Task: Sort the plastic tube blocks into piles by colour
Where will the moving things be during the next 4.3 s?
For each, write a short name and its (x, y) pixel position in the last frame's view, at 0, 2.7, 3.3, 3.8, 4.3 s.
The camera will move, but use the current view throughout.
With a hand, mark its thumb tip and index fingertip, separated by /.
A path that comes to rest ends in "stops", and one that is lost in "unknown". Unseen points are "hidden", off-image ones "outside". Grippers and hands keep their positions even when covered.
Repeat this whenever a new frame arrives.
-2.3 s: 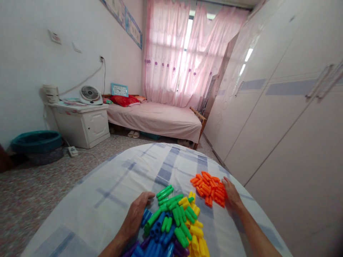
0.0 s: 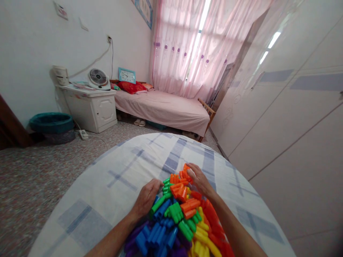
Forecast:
pile of multicoloured plastic tube blocks: (177, 218) (185, 206) (192, 242) (186, 239) (184, 224)
left hand: (161, 182)/(165, 190) (177, 204)/(172, 189) (226, 240)/(226, 225) outside outside
right hand: (189, 170)/(185, 166) (209, 213)/(204, 198) (223, 218)/(213, 202) (229, 218)/(215, 202) (226, 220)/(213, 202)

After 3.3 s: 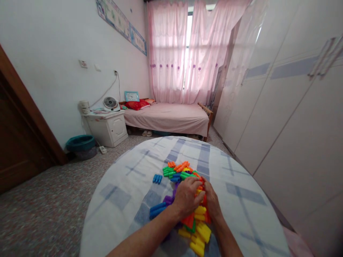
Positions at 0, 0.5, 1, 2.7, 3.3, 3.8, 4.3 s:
pile of multicoloured plastic tube blocks: (183, 200) (180, 199) (177, 189) (180, 185) (183, 189) (184, 196) (183, 189)
left hand: (203, 192)/(205, 185) (207, 251)/(207, 240) (180, 220)/(188, 210) unknown

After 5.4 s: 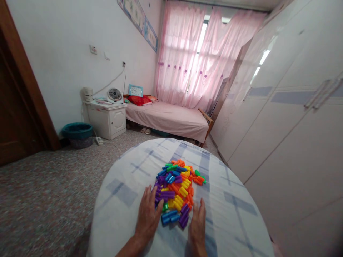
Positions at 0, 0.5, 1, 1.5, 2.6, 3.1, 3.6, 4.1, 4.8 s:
pile of multicoloured plastic tube blocks: (176, 190) (173, 190) (173, 190) (172, 191) (179, 200) (180, 197) (179, 197) (178, 191) (179, 186)
left hand: (161, 203)/(158, 189) (159, 201)/(158, 190) (159, 204)/(158, 191) (158, 204)/(159, 194) (159, 197)/(160, 190) (183, 187)/(184, 179) (165, 254)/(170, 207) (170, 223)/(174, 198) (169, 172)/(170, 161)
right hand: (196, 205)/(200, 199) (203, 184)/(205, 178) (197, 179)/(193, 178) (170, 160)/(170, 162) (204, 195)/(205, 190) (194, 189)/(192, 183) (195, 233)/(202, 209) (180, 219)/(186, 197) (196, 177)/(198, 171)

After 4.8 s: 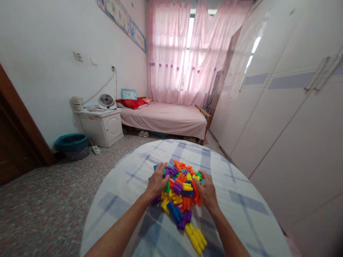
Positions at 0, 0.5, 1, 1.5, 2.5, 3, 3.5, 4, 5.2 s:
pile of multicoloured plastic tube blocks: (178, 191) (177, 190) (180, 189) (179, 191) (179, 192) (180, 201) (182, 190) (181, 193) (178, 195)
left hand: (167, 175)/(167, 163) (165, 173)/(167, 169) (179, 173)/(183, 171) (164, 164)/(166, 161) (180, 178)/(185, 175) (155, 253)/(162, 202) (169, 215)/(166, 184) (178, 248)/(183, 209) (153, 185)/(155, 179)
right hand: (196, 179)/(198, 172) (195, 177)/(193, 174) (187, 178)/(184, 171) (197, 172)/(195, 169) (185, 182)/(182, 173) (192, 251)/(199, 212) (178, 212)/(187, 190) (191, 229)/(197, 208) (200, 176)/(199, 172)

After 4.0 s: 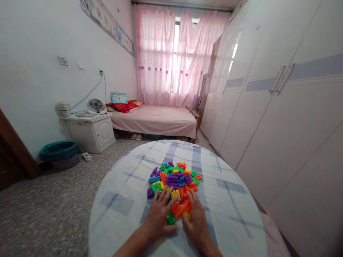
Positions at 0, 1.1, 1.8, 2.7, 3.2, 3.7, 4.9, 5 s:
left hand: (176, 229)/(177, 197) (150, 180)/(151, 176) (151, 181)/(153, 177) (149, 181)/(152, 179) (149, 181)/(153, 181) (156, 195)/(157, 188) (169, 223)/(169, 196) (171, 223)/(170, 197)
right hand: (186, 213)/(189, 194) (192, 169)/(191, 166) (180, 163)/(181, 161) (177, 226)/(181, 205) (175, 230)/(179, 205) (173, 232)/(179, 204) unknown

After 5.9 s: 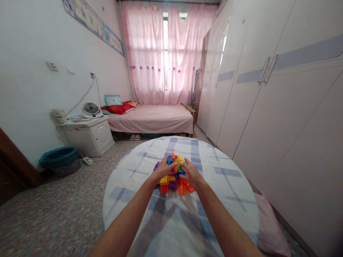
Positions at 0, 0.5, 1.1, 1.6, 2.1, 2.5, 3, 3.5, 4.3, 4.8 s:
left hand: (178, 164)/(174, 159) (154, 180)/(153, 176) (151, 173)/(150, 171) (154, 166)/(157, 164) (154, 164)/(157, 163) (154, 165)/(157, 164) stops

